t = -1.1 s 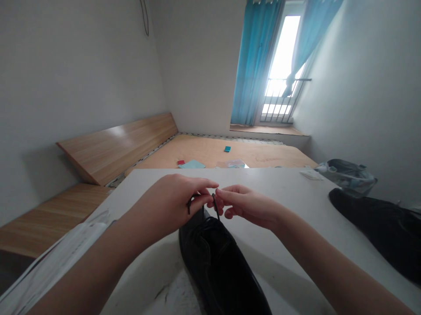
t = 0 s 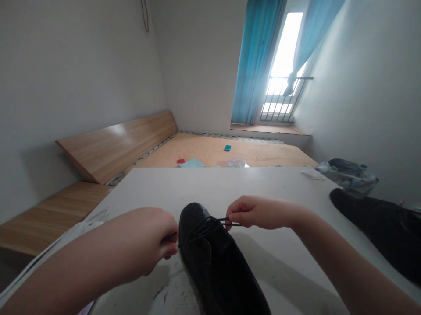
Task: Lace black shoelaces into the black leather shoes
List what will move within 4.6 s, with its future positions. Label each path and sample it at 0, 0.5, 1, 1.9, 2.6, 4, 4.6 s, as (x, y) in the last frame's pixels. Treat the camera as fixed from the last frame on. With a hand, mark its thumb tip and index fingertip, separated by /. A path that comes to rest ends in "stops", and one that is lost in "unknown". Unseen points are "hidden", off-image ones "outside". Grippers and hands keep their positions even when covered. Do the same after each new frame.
black leather shoe: (217, 262) (223, 263) (225, 261) stops
black shoelace: (210, 226) (223, 239) (223, 236) (223, 237) (227, 237) stops
left hand: (175, 246)/(166, 263) (176, 253)/(169, 273) (216, 243)/(204, 250) (203, 235)/(191, 254) (220, 244)/(223, 252) (219, 235)/(205, 252) (215, 240)/(198, 259)
right hand: (230, 222)/(231, 234) (250, 236)/(255, 251) (239, 237)/(239, 237) (262, 241)/(254, 256) (230, 231)/(241, 253) (252, 245)/(259, 248) (265, 249)/(261, 255)

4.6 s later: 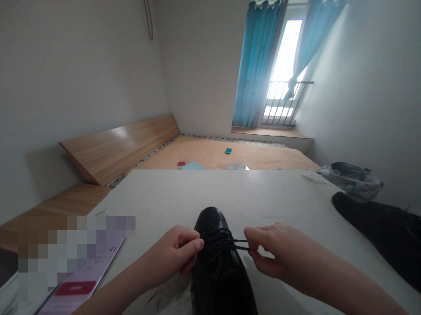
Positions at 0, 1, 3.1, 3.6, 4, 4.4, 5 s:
black leather shoe: (220, 265) hidden (321, 208) stops
black leather shoe: (385, 235) (385, 235) hidden hidden (186, 252) (187, 254) (185, 248)
black shoelace: (222, 242) (310, 183) stops
black shoelace: (404, 216) (404, 216) hidden hidden (204, 236) (200, 235) (206, 227)
left hand: (209, 242)/(191, 262) (206, 272)/(214, 276) (201, 253)/(207, 242) (196, 245)/(202, 229) (193, 250)/(204, 241) (196, 239)/(207, 241) (206, 237)/(205, 244)

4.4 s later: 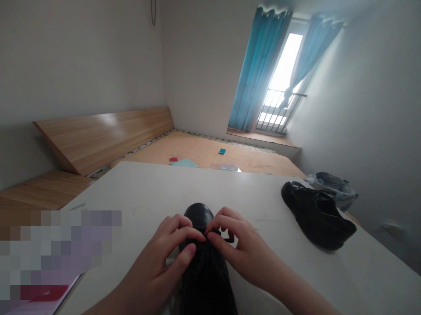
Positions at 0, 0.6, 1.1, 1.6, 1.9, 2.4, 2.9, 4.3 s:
black leather shoe: (206, 269) (208, 268) (210, 263) (211, 270) (204, 260) (195, 263) (201, 270) (207, 264)
black shoelace: (206, 241) (212, 232) (223, 228) (222, 224) (213, 238) (189, 239) (202, 242) (212, 231)
left hand: (193, 242)/(205, 245) (204, 240)/(203, 247) (204, 245)/(205, 250) (206, 250)/(201, 255) (202, 256)/(202, 254) (175, 168)/(151, 204) (210, 242)/(203, 253) (218, 237)/(205, 253)
right hand: (212, 233)/(207, 236) (216, 233)/(218, 245) (251, 197)/(249, 204) (243, 201)/(239, 202) (216, 264)/(212, 245) (211, 257)/(216, 263) (209, 273)/(208, 254) (216, 234)/(217, 245)

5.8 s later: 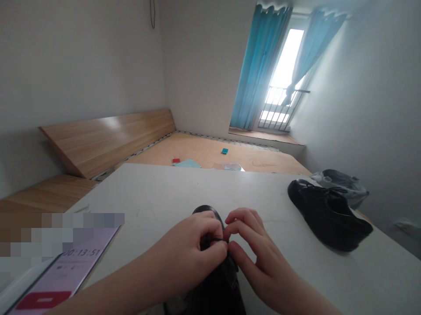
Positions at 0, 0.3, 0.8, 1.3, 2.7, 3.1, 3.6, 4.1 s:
black leather shoe: (219, 280) (215, 269) (215, 274) stops
black shoelace: (224, 241) (228, 217) (214, 236) (223, 231) (228, 217) (228, 218) (210, 234) (227, 179)
left hand: (223, 246)/(212, 254) (215, 217)/(206, 226) (211, 230)/(204, 243) (224, 229)/(213, 242) (213, 227)/(206, 243) (223, 211)/(224, 226) (192, 231)/(177, 243) unknown
right hand: (228, 242)/(224, 246) (250, 224)/(258, 246) (227, 242)/(230, 248) (232, 226)/(229, 230) (267, 221)/(266, 249) (229, 237)/(230, 243) (229, 235)/(245, 252) (275, 192)/(283, 211)

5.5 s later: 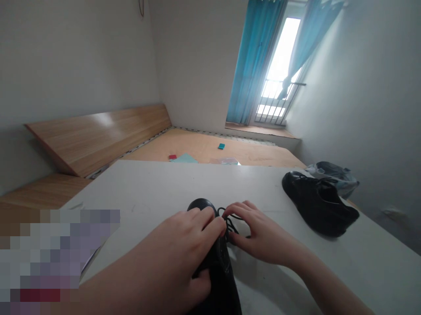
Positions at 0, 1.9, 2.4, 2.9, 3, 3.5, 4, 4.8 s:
black leather shoe: (219, 271) (200, 258) (189, 214) (205, 272) (207, 271) (188, 275) (184, 273) (190, 279)
black shoelace: (230, 225) (232, 239) stops
black insole: hidden hidden (240, 231) (264, 170) (250, 178) (213, 243) (205, 247) (203, 245)
left hand: (202, 264)/(222, 242) (211, 248)/(221, 245) (214, 299)/(229, 259) (203, 242)/(200, 271) (195, 230)/(200, 259) (202, 233)/(182, 255) (200, 225)/(179, 250) (204, 228)/(191, 245)

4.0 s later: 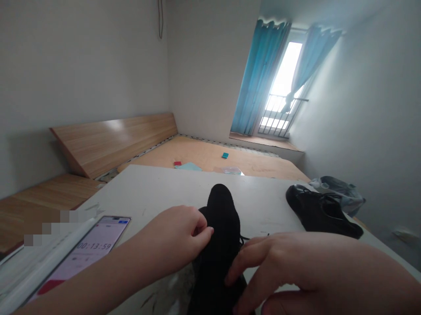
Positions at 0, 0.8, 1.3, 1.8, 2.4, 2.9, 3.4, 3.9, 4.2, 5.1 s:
black leather shoe: (199, 271) (204, 277) (202, 284) (204, 284) (205, 274) (203, 278) (203, 278) (205, 277) (212, 283) (238, 268)
black shoelace: (244, 240) (244, 240) (244, 240) (236, 237) (248, 185) (218, 213) (210, 220) (215, 238) (213, 226) (245, 253)
black insole: (222, 245) (216, 246) (227, 256) (227, 256) (227, 256) (227, 256) (227, 256) (227, 256) (231, 255) (242, 233)
left hand: (212, 229)/(194, 251) (216, 232)/(204, 247) (216, 244)/(213, 254) (221, 240)/(209, 265) (216, 228)/(213, 244) (208, 233)/(206, 247) (210, 230)/(205, 248) (214, 229)/(213, 238) (213, 252)/(211, 268) (225, 274)/(233, 269)
right hand: outside (234, 296)/(223, 305) (250, 248)/(227, 238) (239, 256)/(235, 235) (249, 181)/(245, 200) (218, 237)/(212, 218) (220, 244)/(213, 248) (227, 269)/(218, 271) (243, 221)/(234, 232) unknown

